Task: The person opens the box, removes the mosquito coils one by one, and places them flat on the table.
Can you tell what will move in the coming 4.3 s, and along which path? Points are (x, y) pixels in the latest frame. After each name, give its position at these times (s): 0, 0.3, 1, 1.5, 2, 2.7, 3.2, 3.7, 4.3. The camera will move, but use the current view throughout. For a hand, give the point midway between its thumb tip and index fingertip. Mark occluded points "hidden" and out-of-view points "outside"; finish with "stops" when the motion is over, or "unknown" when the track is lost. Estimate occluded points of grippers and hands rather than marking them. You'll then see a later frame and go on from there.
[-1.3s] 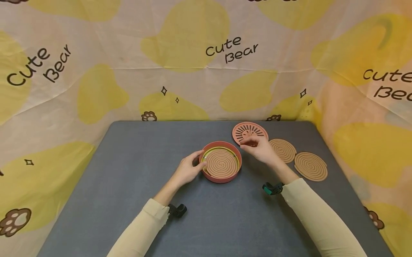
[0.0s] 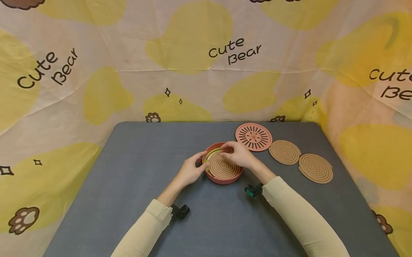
tan spiral mosquito coil: (223, 166) (223, 166) (224, 165) (224, 165) (224, 164) (228, 158) (243, 153) (259, 156) (267, 163)
right hand: (218, 152) (217, 153) (218, 150) (218, 151) (219, 151) (228, 144) (243, 138) (261, 141) (269, 149)

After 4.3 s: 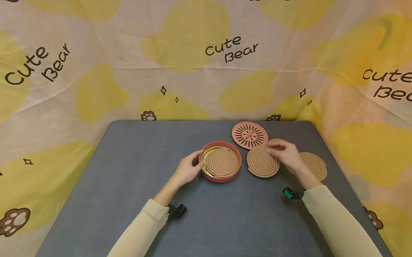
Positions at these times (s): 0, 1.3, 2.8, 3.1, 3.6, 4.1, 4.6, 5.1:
tan spiral mosquito coil: (263, 161) (257, 167) stops
left hand: (202, 157) (202, 157) (202, 156) (203, 154) (207, 151) (216, 151) stops
right hand: (265, 147) (258, 150) (234, 156) stops

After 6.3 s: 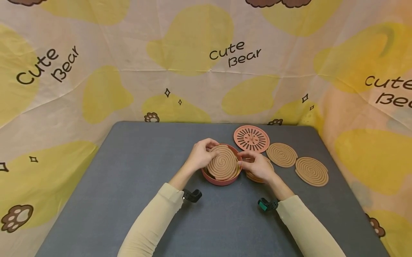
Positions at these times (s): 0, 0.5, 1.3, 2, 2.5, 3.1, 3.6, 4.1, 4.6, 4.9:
tan spiral mosquito coil: (221, 162) (211, 153) (179, 144) (159, 149) stops
left hand: (217, 149) (205, 140) (169, 133) (147, 140) (147, 139) (148, 139) (165, 133) (184, 138) (205, 145) (214, 151)

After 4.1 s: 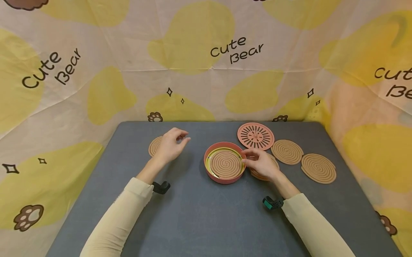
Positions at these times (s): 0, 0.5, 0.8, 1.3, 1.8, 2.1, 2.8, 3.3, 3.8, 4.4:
tan spiral mosquito coil: (227, 164) (227, 164) (227, 164) (226, 165) (226, 165) (226, 165) (227, 164) (227, 164) (224, 161) (218, 150)
left hand: (187, 137) (208, 143) (217, 149) (224, 152) (225, 152) (224, 153) (224, 151) (225, 151) (224, 146) (214, 136)

